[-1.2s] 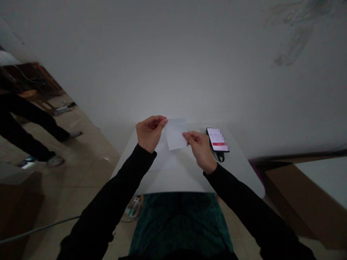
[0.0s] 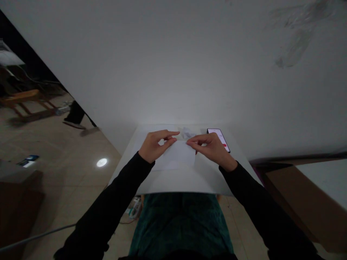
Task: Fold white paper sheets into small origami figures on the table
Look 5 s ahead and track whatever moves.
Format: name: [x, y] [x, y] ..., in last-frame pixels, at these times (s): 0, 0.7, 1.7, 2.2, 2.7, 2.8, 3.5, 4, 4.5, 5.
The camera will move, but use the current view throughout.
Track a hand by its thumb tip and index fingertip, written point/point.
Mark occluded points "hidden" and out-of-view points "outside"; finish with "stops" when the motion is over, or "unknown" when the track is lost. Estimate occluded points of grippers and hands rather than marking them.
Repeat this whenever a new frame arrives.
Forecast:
folded white paper: [179, 151] [184, 147] [190, 149] [189, 153] [188, 145] [185, 142] [184, 144] [179, 142] [181, 134] [184, 146]
left hand: [178, 141]/[182, 135] [169, 135]/[174, 133] [173, 143]/[175, 140] [172, 144]/[175, 138] [177, 135]/[176, 137] [177, 133]/[177, 136] [177, 144]/[178, 138] [174, 133]/[169, 136] [173, 134]/[170, 132] [181, 157]/[180, 147]
right hand: [189, 144]/[186, 146] [195, 138]/[192, 142] [203, 138]/[200, 137] [197, 140]/[194, 140] [189, 135]/[186, 136] [187, 135]/[184, 136] [187, 136]/[184, 138] [184, 140]/[185, 135] [190, 135]/[195, 134] [200, 156]/[187, 150]

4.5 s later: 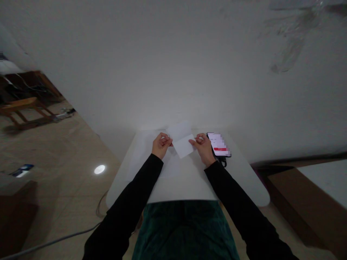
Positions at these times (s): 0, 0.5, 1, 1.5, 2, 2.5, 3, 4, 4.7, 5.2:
folded white paper: [182, 139] [185, 153] [187, 161] stops
left hand: [173, 140]/[170, 138] [182, 163]/[181, 154] [185, 176]/[184, 167] [188, 180]/[192, 172] [192, 187]/[191, 169] [197, 189]/[194, 170] [192, 184]/[195, 168] [193, 183]/[195, 165] [193, 183]/[194, 165] [188, 173]/[194, 166]
right hand: [191, 141]/[196, 139] [202, 162]/[188, 156] [201, 172]/[193, 171] [200, 165]/[197, 167] [195, 156]/[194, 157] [194, 157]/[192, 155] [194, 157]/[194, 155] [194, 156]/[194, 156] [192, 155]/[194, 155] [199, 162]/[195, 158]

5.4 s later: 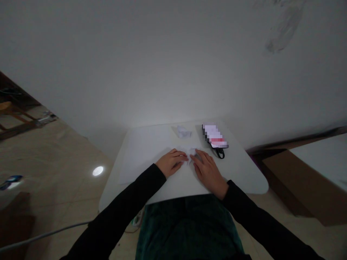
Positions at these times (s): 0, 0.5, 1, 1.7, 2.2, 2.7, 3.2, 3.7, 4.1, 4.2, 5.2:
left hand: [182, 164]/[189, 161] [182, 166]/[190, 161] [182, 166]/[190, 161] [182, 167]/[190, 163] [182, 167]/[190, 162] [181, 169]/[190, 164] [169, 166]/[185, 160] [178, 167]/[181, 167] [183, 159]/[180, 158] [184, 158]/[180, 158] [182, 156]/[177, 155]
right hand: [196, 164]/[190, 156] [195, 165]/[188, 157] [195, 165]/[188, 156] [195, 171]/[188, 162] [194, 174]/[187, 165] [196, 161]/[193, 153] [195, 170]/[190, 163] [195, 170]/[187, 163] [195, 172]/[187, 165] [195, 172]/[186, 165] [197, 178]/[185, 170]

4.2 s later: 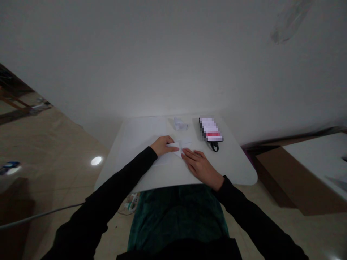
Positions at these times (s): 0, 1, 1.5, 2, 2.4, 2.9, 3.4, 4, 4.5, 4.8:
left hand: [178, 149]/[174, 149] [177, 147]/[172, 147] [177, 147]/[173, 147] [177, 147]/[172, 146] [176, 147]/[172, 147] [177, 147]/[172, 147] [179, 165]/[180, 154] [183, 177]/[181, 157] [183, 176]/[180, 157] [179, 171]/[179, 157]

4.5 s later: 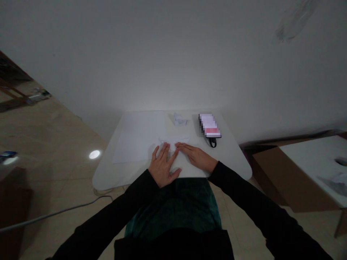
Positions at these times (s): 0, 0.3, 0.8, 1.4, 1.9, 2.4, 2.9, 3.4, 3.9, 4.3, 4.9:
folded white paper: [174, 144] [174, 144] [174, 144] [174, 143] [176, 141] [175, 139] [176, 140] [176, 145] [175, 147] [175, 144] [179, 150]
left hand: [180, 169]/[178, 151] [177, 164]/[177, 151] [181, 166]/[179, 152] [167, 143]/[162, 143] [176, 148]/[173, 131] [174, 146]/[173, 133] [174, 145]/[175, 137] [171, 147]/[176, 141] [178, 152]/[173, 140] [171, 145]/[158, 138] [185, 181]/[184, 157]
right hand: [189, 155]/[174, 149] [189, 154]/[175, 150] [189, 154]/[175, 150] [191, 154]/[175, 151] [178, 148]/[177, 138] [176, 147]/[178, 133] [177, 145]/[177, 135] [178, 146]/[175, 144] [180, 148]/[174, 140] [186, 144]/[184, 137] [189, 165]/[183, 161]

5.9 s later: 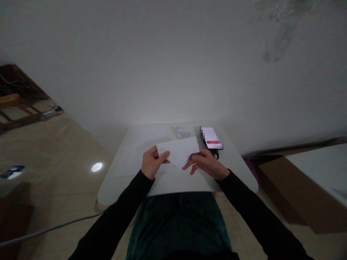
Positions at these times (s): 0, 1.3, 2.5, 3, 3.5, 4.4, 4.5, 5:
folded white paper: [178, 151] [172, 144] [176, 141] [173, 140] [174, 136] [167, 146] [172, 138] [185, 135]
left hand: [170, 152]/[167, 148] [162, 137]/[164, 140] [172, 141]/[173, 141] [163, 134]/[165, 136] [167, 131]/[167, 130] [165, 132]/[163, 128] [168, 134]/[162, 126] [180, 144]/[176, 138]
right hand: [192, 157]/[186, 158] [183, 143]/[181, 142] [183, 142]/[179, 141] [185, 140]/[182, 139] [182, 140]/[182, 140] [174, 153]/[175, 155] [177, 148]/[177, 150] [176, 146]/[177, 150]

